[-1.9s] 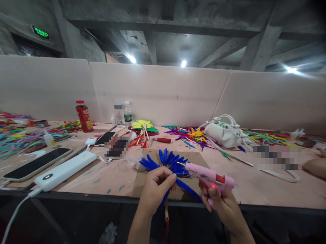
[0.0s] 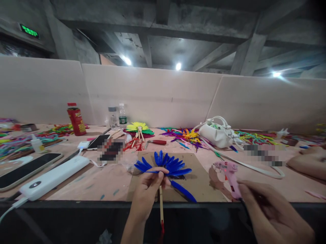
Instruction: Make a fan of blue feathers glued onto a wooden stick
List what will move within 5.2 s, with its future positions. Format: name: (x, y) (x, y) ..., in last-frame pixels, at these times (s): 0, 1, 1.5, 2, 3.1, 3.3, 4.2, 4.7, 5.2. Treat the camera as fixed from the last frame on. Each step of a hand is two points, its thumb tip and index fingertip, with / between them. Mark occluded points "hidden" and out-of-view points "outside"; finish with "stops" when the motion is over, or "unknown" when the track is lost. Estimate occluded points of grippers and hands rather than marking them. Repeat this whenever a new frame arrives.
blue feather fan on a wooden stick: (162, 168) (163, 174) (170, 172) (169, 176) (163, 174) (160, 169) (180, 174) stops
blue feather: (155, 172) (183, 153) (201, 141) (166, 148) (163, 147) (163, 147) (175, 143) (172, 147) (172, 148)
left hand: (163, 172)/(167, 173) (159, 181)/(159, 184) (169, 181)/(168, 179) (168, 186)/(166, 182) (165, 176)/(163, 176) (162, 171)/(159, 174) (183, 185)/(181, 178) (166, 175)/(163, 171) (165, 172)/(163, 170)

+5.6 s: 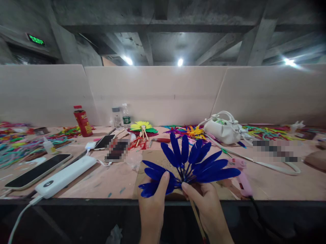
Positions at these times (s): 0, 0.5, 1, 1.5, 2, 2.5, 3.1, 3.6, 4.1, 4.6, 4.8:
blue feather fan on a wooden stick: (183, 174) (183, 174) (180, 174) (181, 174) (181, 174) (181, 174) (175, 172) (143, 161) stops
blue feather: (175, 145) (180, 144) (177, 142) (179, 143) (179, 143) (179, 143) (168, 141) (134, 140) (139, 138) stops
left hand: (168, 170)/(166, 169) (178, 176)/(172, 174) (172, 173)/(162, 166) (176, 175)/(174, 174) (177, 175)/(172, 171) (178, 175)/(173, 173) (174, 176)/(171, 174) (147, 162)/(145, 164) (151, 164)/(150, 167) (149, 163)/(148, 165) (149, 163)/(148, 165)
right hand: (181, 180)/(182, 182) (183, 180)/(181, 177) (178, 182)/(176, 179) (181, 182)/(178, 173) (180, 182)/(177, 176) (181, 181)/(177, 178) (177, 187)/(175, 175) (203, 172)/(203, 178) (196, 175)/(194, 175) (199, 172)/(197, 179) (194, 172)/(192, 169)

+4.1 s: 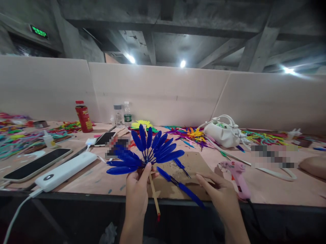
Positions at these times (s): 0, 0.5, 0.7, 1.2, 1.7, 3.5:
blue feather: (143, 136) (139, 136) (140, 135) (141, 136) (133, 137) hidden
blue feather: (191, 194) (191, 194) (191, 194) (195, 183) (197, 183) (197, 183)
right hand: (197, 175)/(195, 175) (200, 172)/(196, 180) (195, 172)/(193, 169) (191, 180)/(187, 174) (203, 143)/(198, 140) (184, 122)/(186, 122)

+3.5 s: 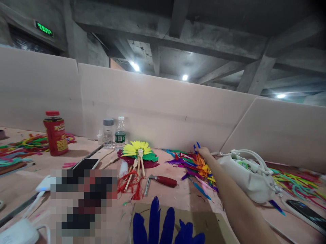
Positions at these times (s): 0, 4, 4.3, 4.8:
blue feather: hidden hidden outside (147, 237)
blue feather: (197, 146) (228, 148) (220, 158) (213, 227)
right hand: (193, 149)/(195, 148) (220, 155)/(221, 154) (215, 177)/(214, 172) (210, 243)/(207, 225)

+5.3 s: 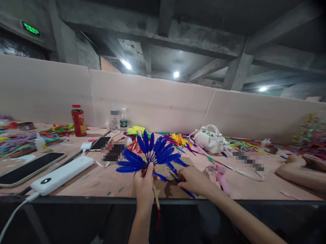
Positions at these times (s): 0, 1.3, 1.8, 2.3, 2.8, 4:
blue feather fan on a wooden stick: (150, 159) (175, 172) (178, 174) (175, 174) (167, 168) (170, 167)
blue feather: (176, 176) (199, 154) (179, 153) (173, 151) (167, 149) (170, 152)
left hand: (154, 162)/(153, 166) (176, 178)/(176, 176) (180, 183)/(178, 180) (176, 176)/(173, 175) (170, 169)/(166, 171) (168, 169)/(165, 167)
right hand: (181, 184)/(180, 184) (190, 160)/(189, 152) (179, 157)/(173, 152) (173, 152)/(169, 145) (196, 159)/(196, 156) (177, 171)/(175, 173)

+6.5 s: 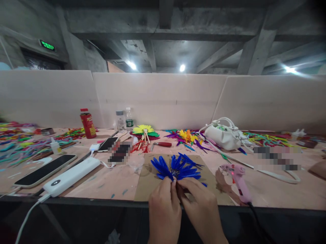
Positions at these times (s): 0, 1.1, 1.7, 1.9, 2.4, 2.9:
blue feather: (164, 177) (140, 174) (160, 177) (162, 178) (144, 170) (161, 168)
left hand: (173, 182)/(179, 190) (166, 178)/(171, 187) (175, 184)/(179, 195) (176, 184)/(181, 196) (165, 175)/(169, 184) (173, 176)/(172, 176)
right hand: (181, 185)/(176, 187) (195, 179)/(194, 179) (187, 188)/(181, 187) (187, 186)/(182, 188) (253, 189)/(249, 189) (262, 191)/(260, 189)

